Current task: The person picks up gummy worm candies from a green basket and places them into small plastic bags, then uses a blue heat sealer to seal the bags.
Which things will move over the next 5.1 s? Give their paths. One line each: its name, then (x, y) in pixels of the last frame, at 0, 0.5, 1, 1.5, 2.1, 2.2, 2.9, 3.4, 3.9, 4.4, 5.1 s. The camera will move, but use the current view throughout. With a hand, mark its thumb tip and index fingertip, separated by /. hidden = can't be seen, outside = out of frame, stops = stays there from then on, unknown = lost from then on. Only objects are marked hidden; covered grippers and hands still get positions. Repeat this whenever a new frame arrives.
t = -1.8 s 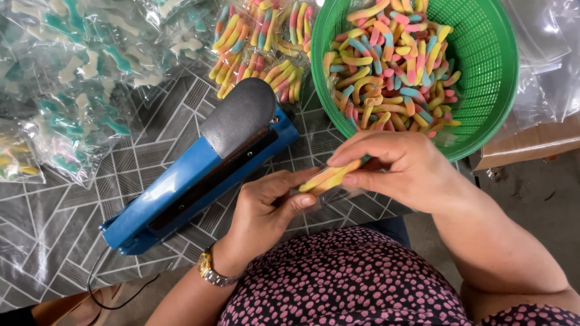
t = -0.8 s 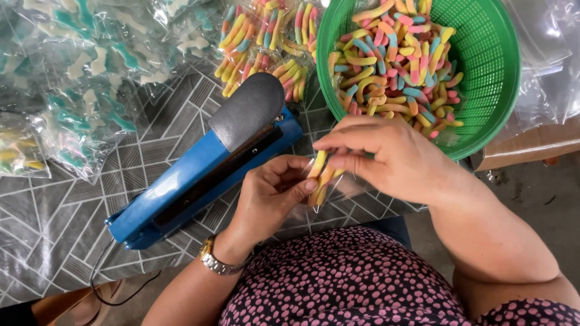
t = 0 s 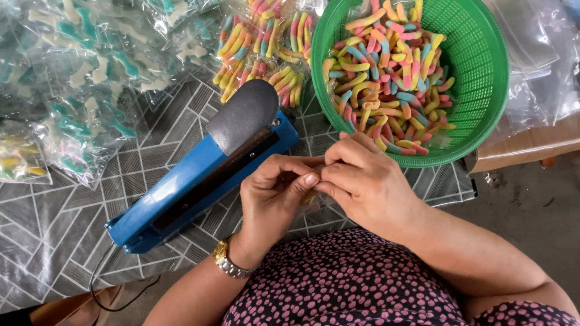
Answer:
blue heat sealer: (203, 174) (203, 174) (203, 174) (203, 174) (203, 174) (203, 174) (210, 174) (214, 174) stops
small clear plastic bag: (313, 192) (324, 190) (330, 158) (322, 169) (281, 176) (248, 181) (213, 199) (216, 201) stops
small bunch of gummy worms: (310, 196) (322, 189) (318, 183) (315, 186) (285, 195) (253, 192) (217, 205) stops
left hand: (315, 183)/(314, 173) (321, 198)/(321, 179) (329, 203)/(316, 166) (327, 215)/(315, 171) (293, 204)/(290, 200) (262, 195)/(262, 194) (219, 209)/(228, 201) (220, 210)/(229, 204) (220, 208)/(228, 201) (235, 213)/(251, 211) (236, 216)/(254, 206)
right hand: (315, 181)/(323, 178) (333, 199)/(346, 195) (319, 180)/(318, 167) (317, 168)/(323, 161) (283, 175)/(294, 142) (273, 180)/(282, 153) unknown

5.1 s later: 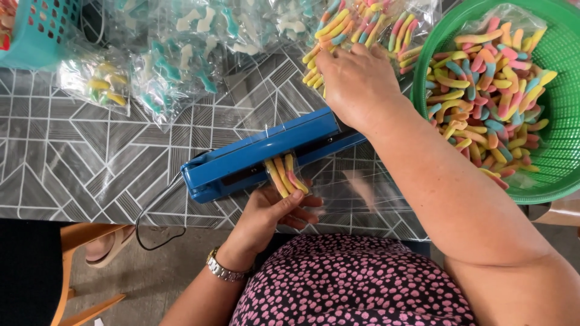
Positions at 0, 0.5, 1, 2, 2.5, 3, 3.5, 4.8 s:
small bunch of gummy worms: (285, 176) (285, 175) (286, 174) (285, 176) (286, 175) (288, 163) (286, 176) (286, 177)
left hand: (301, 193)/(313, 189) (303, 191)/(315, 187) (302, 192)/(313, 191) (298, 192)/(308, 187) (297, 188)/(303, 185) (294, 189)/(300, 201) (295, 186)/(299, 190) (289, 182)/(297, 187)
right hand: (339, 75)/(323, 55) (341, 76)/(324, 62) (344, 78)/(327, 72) (351, 43)/(358, 60) (326, 160)/(307, 150) (283, 180)/(271, 165) (316, 163)/(302, 150) (282, 143)/(288, 142)

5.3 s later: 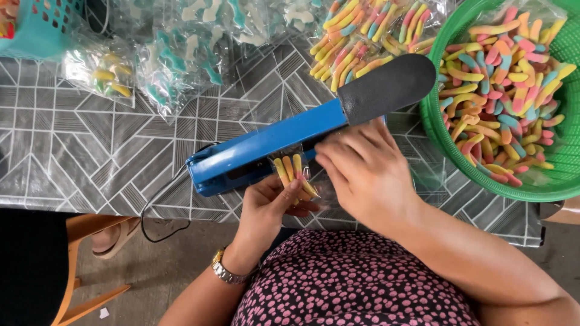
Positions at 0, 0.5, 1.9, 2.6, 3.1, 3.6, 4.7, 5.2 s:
blue heat sealer: (291, 139) (287, 140) (282, 142) (280, 146) (279, 146) (278, 146) (266, 148) (282, 146)
left hand: (301, 181)/(311, 189) (301, 182)/(313, 183) (301, 184)/(314, 182) (296, 180)/(308, 170) (295, 178)/(306, 172) (296, 177)/(307, 172) (288, 170)/(295, 168) (287, 171)/(296, 168)
right hand: (318, 153)/(319, 153) (311, 41)/(349, 4) (334, 60)/(340, 57) (342, 71)/(329, 55) (343, 70)/(329, 59) (344, 75)/(331, 64) (348, 72)/(334, 59) (322, 48)/(345, 61)

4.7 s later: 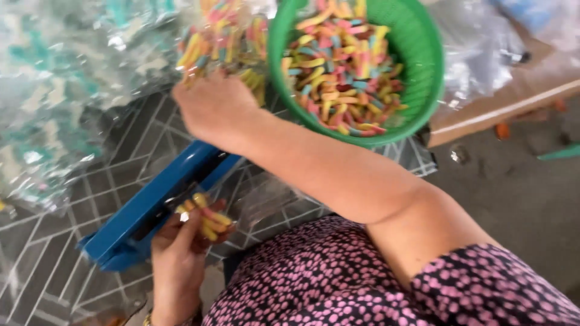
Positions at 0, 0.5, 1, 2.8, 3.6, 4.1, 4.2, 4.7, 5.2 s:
blue heat sealer: (165, 201) (164, 196) (181, 181) stops
small clear plastic bag: (199, 213) (204, 213) (203, 215) hidden (198, 214) (217, 198) (212, 208) (200, 218) (190, 206)
small bunch of gummy worms: (205, 217) (208, 218) (207, 220) hidden (201, 219) (222, 205) (217, 213) (205, 223) (199, 210)
black-handled scissors: (518, 54) (518, 54) hidden outside (530, 89) hidden hidden hidden hidden
right hand: (205, 106)/(192, 99) (159, 99)/(186, 102) (542, 36)/(527, 27) outside (549, 106)/(546, 101) unknown

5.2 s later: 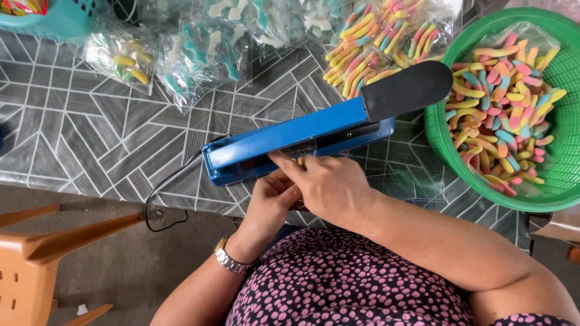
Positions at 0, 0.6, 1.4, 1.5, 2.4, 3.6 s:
small clear plastic bag: (302, 156) (307, 167) (345, 176) (353, 172) (392, 175) (394, 175)
small bunch of gummy worms: (300, 163) (309, 174) (353, 212) (361, 210) hidden hidden
left hand: (306, 182)/(310, 179) (310, 168)/(310, 146) (355, 175)/(355, 161) (363, 167)/(366, 161) (397, 145)/(397, 148) (392, 164)/(388, 164)
right hand: (300, 173)/(278, 156) (352, 158)/(339, 139) (350, 204)/(351, 199) (355, 205)/(358, 191) (481, 130)/(476, 121) (487, 121)/(480, 110)

